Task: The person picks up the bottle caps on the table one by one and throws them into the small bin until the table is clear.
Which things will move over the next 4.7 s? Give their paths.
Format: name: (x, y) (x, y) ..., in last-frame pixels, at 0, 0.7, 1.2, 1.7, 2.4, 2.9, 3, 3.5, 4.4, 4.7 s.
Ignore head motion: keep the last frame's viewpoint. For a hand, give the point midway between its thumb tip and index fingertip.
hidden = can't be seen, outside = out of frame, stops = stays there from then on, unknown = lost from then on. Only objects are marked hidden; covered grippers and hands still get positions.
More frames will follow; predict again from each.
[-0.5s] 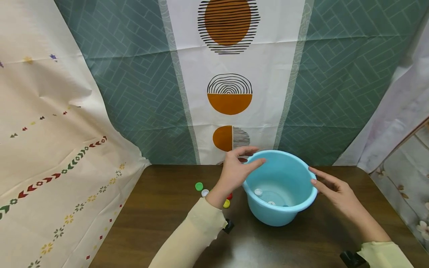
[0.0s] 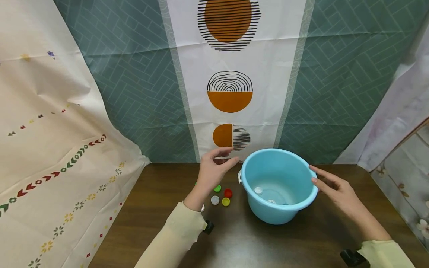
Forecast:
green bottle cap: (198, 217) (198, 217) (198, 217) (198, 217) (199, 215) (196, 211) (195, 210) (191, 208) (187, 190) (188, 183)
left hand: (234, 154) (203, 167) (200, 188) (200, 205) (198, 216) (194, 213) (193, 215) (190, 213) (186, 192) (187, 185)

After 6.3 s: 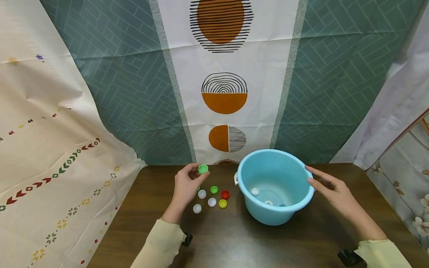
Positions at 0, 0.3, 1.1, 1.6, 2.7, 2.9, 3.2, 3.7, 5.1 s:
green bottle cap: (203, 169) (213, 163) (234, 156) (247, 155) (269, 156) (271, 156) (273, 156) (270, 192) (270, 192)
left hand: (204, 170) (213, 164) (235, 157) (248, 155) (272, 157) (274, 157) (276, 157) (275, 156) (218, 160)

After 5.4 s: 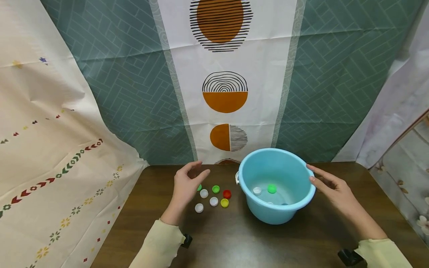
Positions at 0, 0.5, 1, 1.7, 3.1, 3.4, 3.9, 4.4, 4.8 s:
white bottle cap: (199, 208) (199, 208) (199, 208) (199, 208) (195, 199) (194, 194) (192, 187) (196, 182) (201, 175)
left hand: (204, 167) (197, 189) (198, 204) (197, 209) (193, 202) (192, 197) (191, 190) (196, 184) (200, 178)

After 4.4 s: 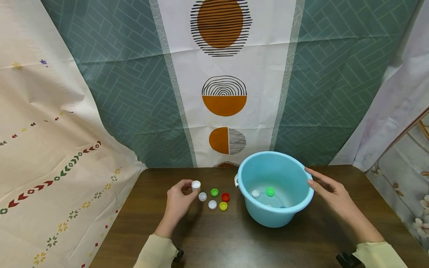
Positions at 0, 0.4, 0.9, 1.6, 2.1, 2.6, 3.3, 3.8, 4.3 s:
white bottle cap: (196, 185) (200, 178) (205, 172) (213, 164) (222, 158) (233, 156) (251, 155) (262, 155) (265, 156)
left hand: (195, 187) (199, 181) (204, 175) (213, 167) (222, 161) (233, 158) (250, 156) (262, 157) (265, 158)

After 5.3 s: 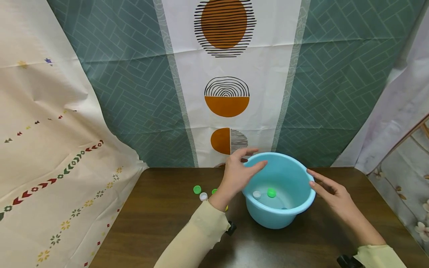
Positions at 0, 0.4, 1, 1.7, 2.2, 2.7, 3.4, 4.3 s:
left hand: (261, 156) (241, 155) (213, 160) (189, 171) (189, 181) (194, 188) (196, 190) (196, 192)

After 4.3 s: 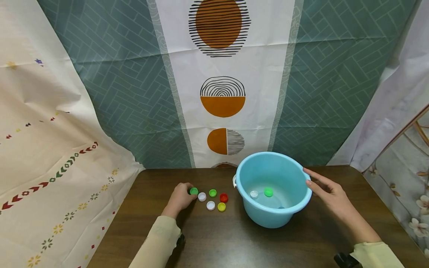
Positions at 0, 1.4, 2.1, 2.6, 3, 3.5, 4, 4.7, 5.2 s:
green bottle cap: (194, 191) (187, 175) (191, 167) (197, 164) (205, 162) (216, 160) (227, 158) (244, 158) (257, 159)
left hand: (193, 193) (187, 176) (191, 168) (198, 165) (205, 163) (216, 160) (228, 159) (245, 159) (259, 161)

